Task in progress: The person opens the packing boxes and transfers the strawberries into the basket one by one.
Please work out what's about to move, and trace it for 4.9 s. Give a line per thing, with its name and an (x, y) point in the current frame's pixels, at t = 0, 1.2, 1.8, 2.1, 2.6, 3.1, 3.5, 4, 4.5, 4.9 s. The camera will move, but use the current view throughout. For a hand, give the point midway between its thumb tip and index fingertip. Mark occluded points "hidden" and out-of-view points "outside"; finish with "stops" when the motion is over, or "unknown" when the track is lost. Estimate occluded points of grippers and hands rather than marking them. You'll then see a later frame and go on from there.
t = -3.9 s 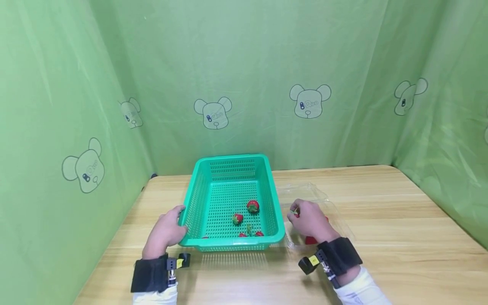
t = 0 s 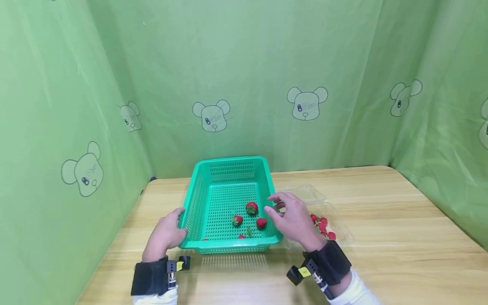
red strawberry: (310, 240) (310, 240) (310, 240) (310, 240) (307, 237) (304, 235) (302, 234) (301, 224) (300, 222) (299, 220)
right hand: (278, 203) (294, 201) (300, 210) (308, 223) (317, 240) (314, 236) (312, 232) (312, 229) (310, 225) (308, 222)

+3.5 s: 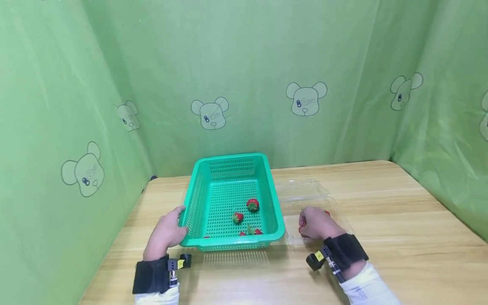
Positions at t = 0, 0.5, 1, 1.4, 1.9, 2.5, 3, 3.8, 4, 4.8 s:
red strawberry: (303, 230) (302, 221) (301, 219) (299, 216) (298, 211) (294, 206) (289, 204) (277, 204) (275, 205) (259, 209)
right hand: (313, 228) (313, 226) (311, 222) (309, 219) (305, 212) (300, 207) (296, 206) (284, 206) stops

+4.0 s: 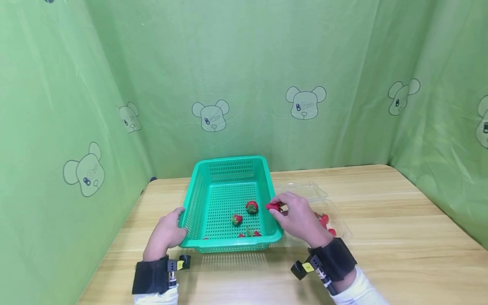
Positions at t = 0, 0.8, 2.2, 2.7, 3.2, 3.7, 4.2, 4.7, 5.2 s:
red strawberry: (274, 207) (258, 210) stops
right hand: (281, 208) (280, 206) (313, 201) (323, 208) (323, 219) (324, 225) (324, 223) stops

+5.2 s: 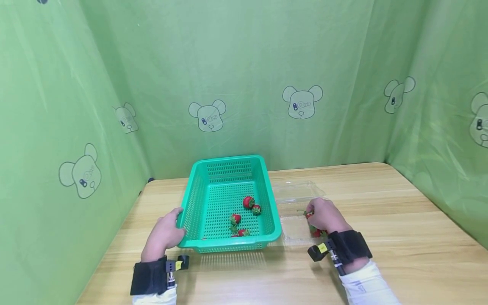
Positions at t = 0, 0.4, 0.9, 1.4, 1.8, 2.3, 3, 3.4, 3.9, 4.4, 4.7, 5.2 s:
red strawberry: (310, 213) (309, 212) (308, 210) (307, 209) (306, 207) (305, 204) (301, 201) (296, 202) (290, 202) (283, 204) (279, 205) (274, 206)
right hand: (321, 217) (320, 216) (316, 213) (314, 209) (312, 206) (310, 204) (306, 200) (302, 200) (294, 202) (289, 203) (286, 203) (280, 205)

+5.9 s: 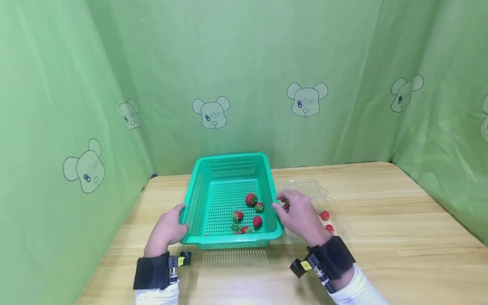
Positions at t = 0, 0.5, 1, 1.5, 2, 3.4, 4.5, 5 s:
red strawberry: hidden hidden hidden hidden (309, 224) (302, 212) (301, 206) (299, 203)
right hand: (286, 201) (298, 198) (311, 198) (316, 205) (315, 214) (309, 214) (307, 207) (305, 205)

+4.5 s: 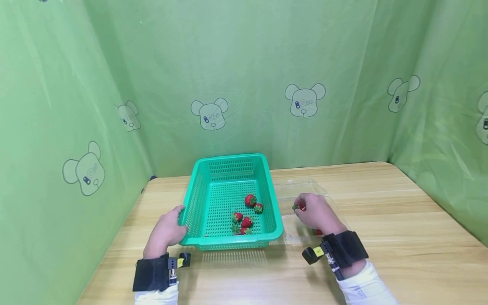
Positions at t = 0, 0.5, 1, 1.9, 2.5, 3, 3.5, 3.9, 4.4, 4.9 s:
red strawberry: (300, 206) (298, 204) (297, 203) (288, 202) (276, 205) (256, 230) stops
red strawberry: hidden hidden hidden hidden hidden hidden (314, 225) (314, 225) (312, 215) (310, 209)
right hand: (306, 207) (304, 205) (303, 204) (293, 204) (282, 206) (281, 205) (317, 201) (321, 214) (323, 218) (319, 211)

